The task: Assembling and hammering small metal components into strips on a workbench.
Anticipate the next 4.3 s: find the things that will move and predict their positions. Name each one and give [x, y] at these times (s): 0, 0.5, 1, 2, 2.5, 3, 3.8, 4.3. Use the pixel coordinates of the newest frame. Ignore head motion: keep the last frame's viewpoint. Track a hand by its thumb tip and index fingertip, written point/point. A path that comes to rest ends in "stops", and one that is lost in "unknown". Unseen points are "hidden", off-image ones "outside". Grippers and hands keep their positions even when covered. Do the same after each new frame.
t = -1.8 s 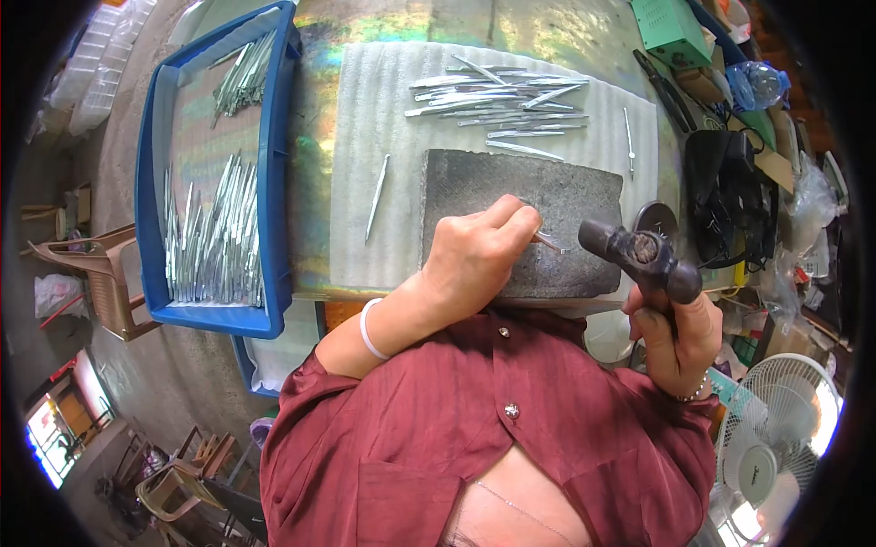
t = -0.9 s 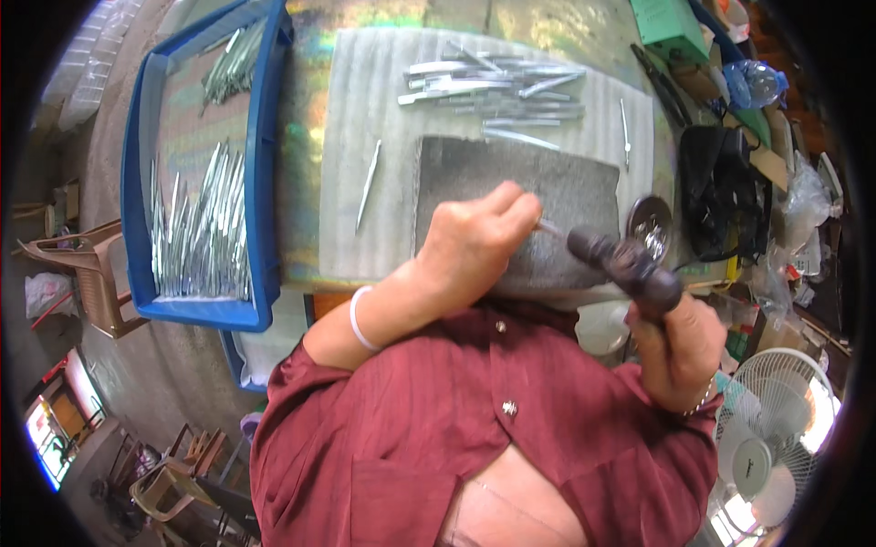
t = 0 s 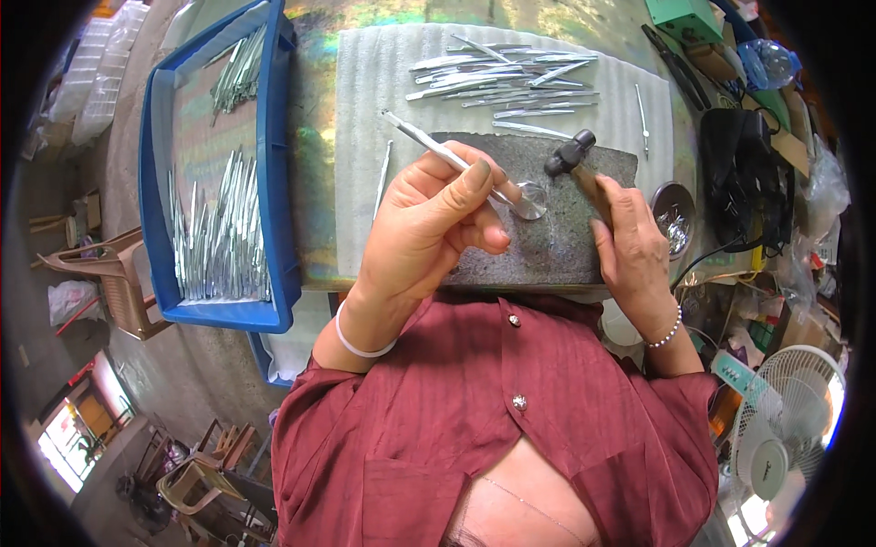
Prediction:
small hammer with wooden handle: [586, 178] [568, 174] stops
tapered silver metal strip: [449, 157] [441, 200] [533, 214] [526, 256] [531, 264] [538, 264] [587, 272] [579, 266]
metal compass leg with thumbscrew: [642, 119] [644, 102] [613, 251] [536, 245] [529, 271] [539, 272] [586, 275] [584, 270]
left hand: [469, 163]/[493, 173] [475, 215]/[483, 194] [528, 234]/[543, 211] [532, 246]/[534, 249] [548, 240]/[542, 245] [559, 239]/[547, 249] [606, 257]/[581, 270] [607, 254]/[583, 260]
right hand: [608, 217]/[611, 174] [640, 105]/[647, 91] [613, 226]/[604, 217] [549, 214]/[555, 225] [547, 188]/[551, 204] [556, 191]/[557, 205] [623, 207]/[618, 229] [618, 206]/[610, 223]

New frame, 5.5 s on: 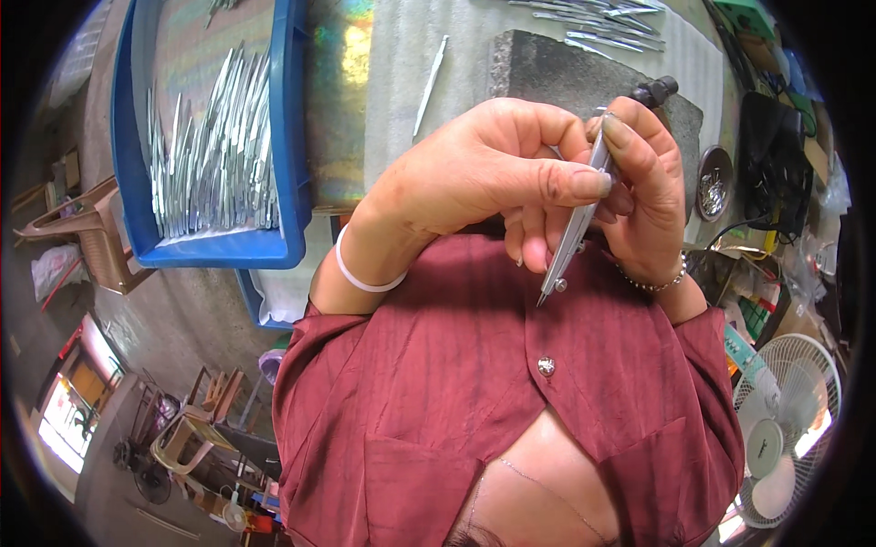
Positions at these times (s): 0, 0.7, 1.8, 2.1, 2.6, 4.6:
small hammer with wooden handle: [653, 96] [653, 96] [653, 96] [653, 96] [653, 96] [665, 140]
tapered silver metal strip: [578, 208] [531, 169] [552, 199] [549, 197] [538, 149] [583, 97]
metal compass leg with thumbscrew: [584, 216] [532, 180] [558, 210] [554, 211] [708, 164] [706, 86]
left hand: [603, 175]/[586, 187] [542, 147]/[538, 148] [564, 173]/[553, 179] unknown
right hand: [617, 119]/[616, 151] [550, 78]/[553, 100] [568, 111]/[564, 126] [561, 110]/[559, 123] [731, 96]/[714, 95] [677, 192]/[678, 153]

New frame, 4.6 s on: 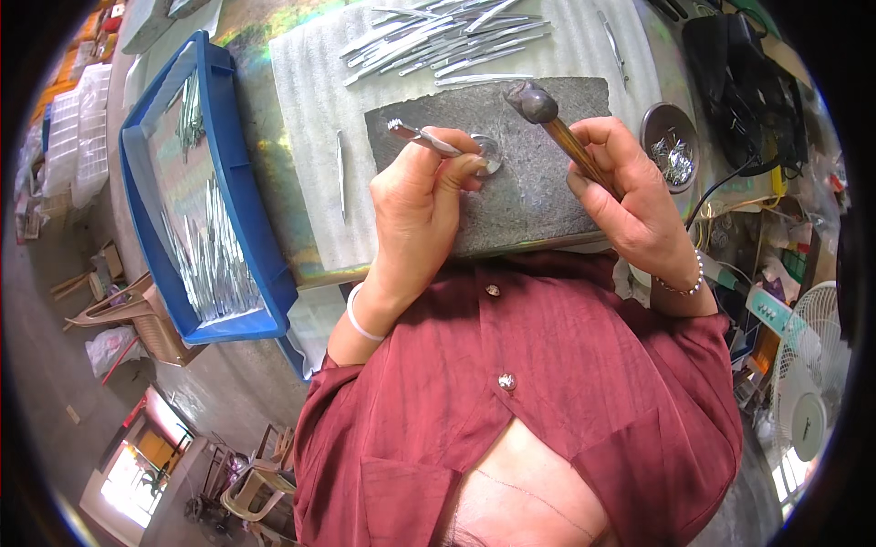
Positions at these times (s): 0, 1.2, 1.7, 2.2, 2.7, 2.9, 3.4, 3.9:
small hammer with wooden handle: [561, 134] [520, 135] [683, 207] [614, 141] [553, 137] stops
tapered silver metal strip: [435, 144] [512, 175] [515, 168] [398, 150] [394, 154] [400, 157] [468, 162] [493, 172]
metal compass leg with thumbscrew: [615, 48] [615, 48] [615, 48] [615, 48] [615, 48] [617, 42] [650, 75] [516, 162]
left hand: [472, 159]/[471, 153] [488, 179]/[492, 168] [492, 175]/[490, 169] [459, 173]/[462, 170] [425, 167]/[433, 136] [427, 185]/[444, 168] [472, 194]/[488, 164] [483, 201]/[483, 181]
right hand: [583, 186]/[570, 144] [532, 195]/[535, 149] [663, 249]/[669, 197] [641, 192]/[630, 132] [607, 99]/[604, 66] [608, 34]/[614, 16] [655, 51]/[654, 46] [495, 185]/[495, 163]

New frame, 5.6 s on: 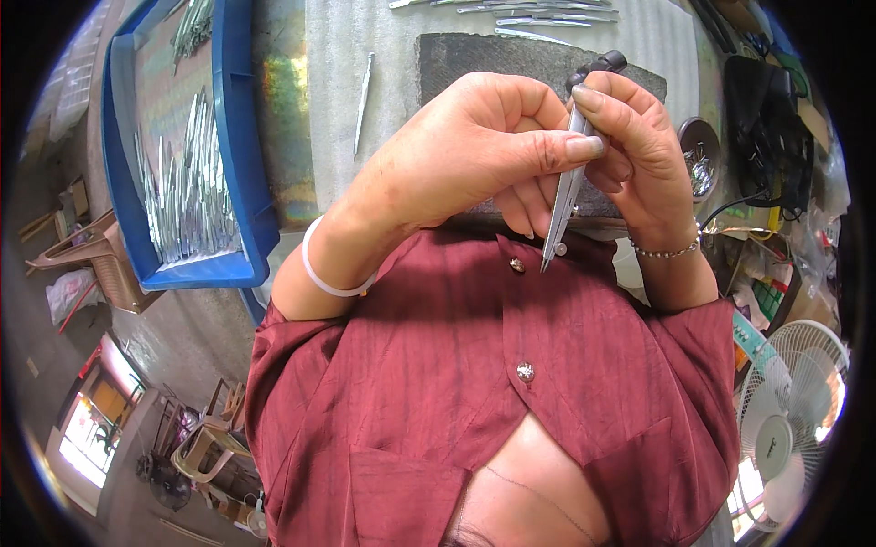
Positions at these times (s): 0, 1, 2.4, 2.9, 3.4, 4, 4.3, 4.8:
tapered silver metal strip: [565, 178] [567, 165] [507, 213] [507, 177] [512, 174] [515, 174] stops
metal compass leg with thumbscrew: [572, 186] [575, 172] [658, 51] stops
left hand: [599, 140]/[572, 154] [601, 127]/[571, 144] [517, 229]/[505, 222] [509, 202]/[515, 171] [523, 199]/[510, 182] [541, 205]/[495, 184] [539, 215]/[496, 193] [521, 193]/[507, 192]
right hand: [590, 91]/[587, 111] [593, 82]/[591, 97] [508, 163]/[502, 167] [505, 121]/[495, 126] [511, 119]/[495, 126] [522, 118]/[511, 114] [524, 126]/[514, 127] [523, 122]/[514, 128]

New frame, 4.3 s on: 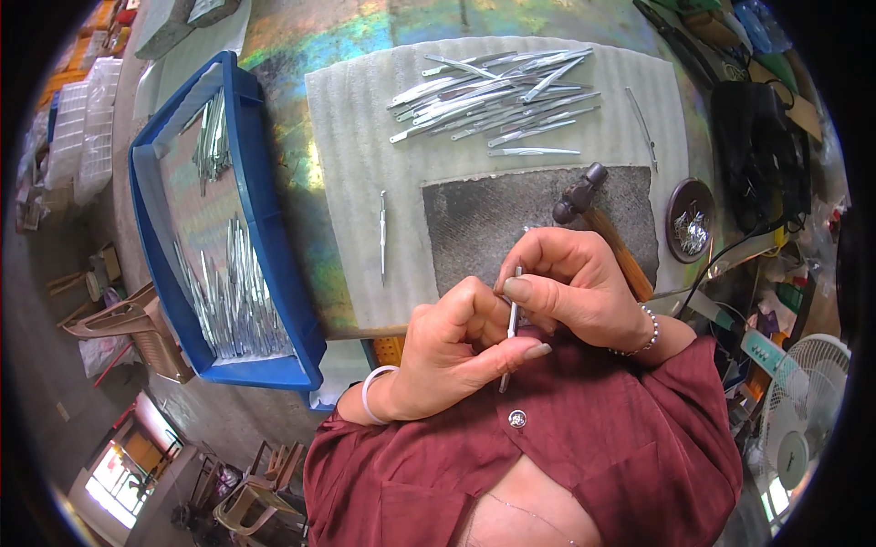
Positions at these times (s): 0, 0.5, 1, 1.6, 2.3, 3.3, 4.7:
tapered silver metal strip: [512, 327] [510, 324] [496, 330] [440, 330] [448, 343] [430, 331] [411, 321]
left hand: [531, 343]/[496, 330] [515, 331]/[505, 328] [498, 336]/[502, 326] [438, 337]/[468, 312] [457, 350]/[464, 323] [436, 340]/[428, 275] [413, 322]/[424, 296]
right hand: [511, 287]/[505, 282] [509, 286]/[505, 285] [486, 301]/[487, 295] [421, 297]/[428, 295] [431, 302]/[428, 303] [450, 309]/[434, 263] [431, 317]/[409, 272]

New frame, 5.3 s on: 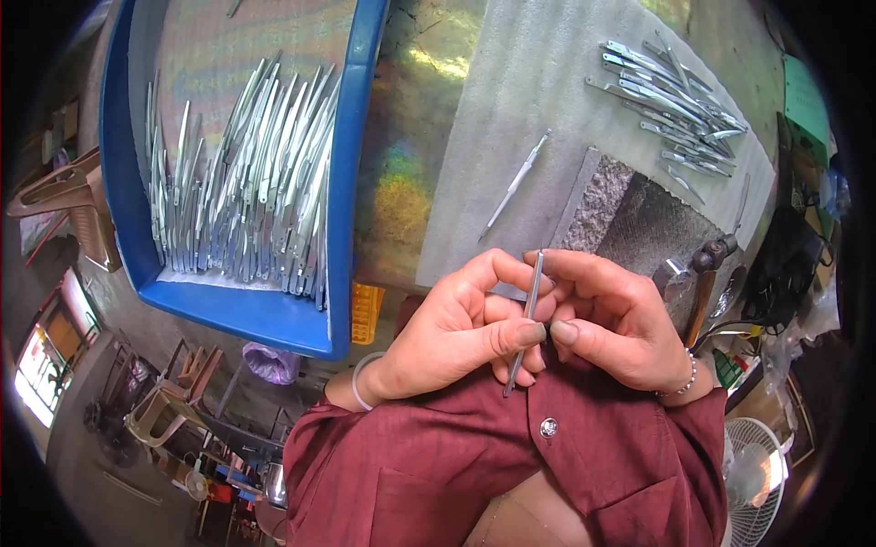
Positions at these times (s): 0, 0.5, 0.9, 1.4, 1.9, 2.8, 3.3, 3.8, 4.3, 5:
tapered silver metal strip: [527, 320] [545, 310] [558, 293] [563, 276] [565, 301] [586, 326] [582, 303] [513, 148] [509, 167] [512, 181]
left hand: [532, 327]/[539, 292] [554, 321]/[556, 289] [570, 298]/[573, 265] [568, 278]/[577, 246] [572, 312]/[577, 279] [589, 338]/[586, 292] [540, 339]/[549, 280] [526, 162]/[513, 135] [481, 247]/[483, 204] [477, 239]/[481, 226]
right hand: [563, 333]/[538, 263] [574, 317]/[545, 246] [587, 302]/[563, 227] [593, 289]/[577, 205] [596, 279]/[566, 230] [611, 292]/[577, 272] [635, 282]/[609, 274] [590, 372]/[569, 349] [594, 364]/[577, 341] [562, 351]/[551, 326]

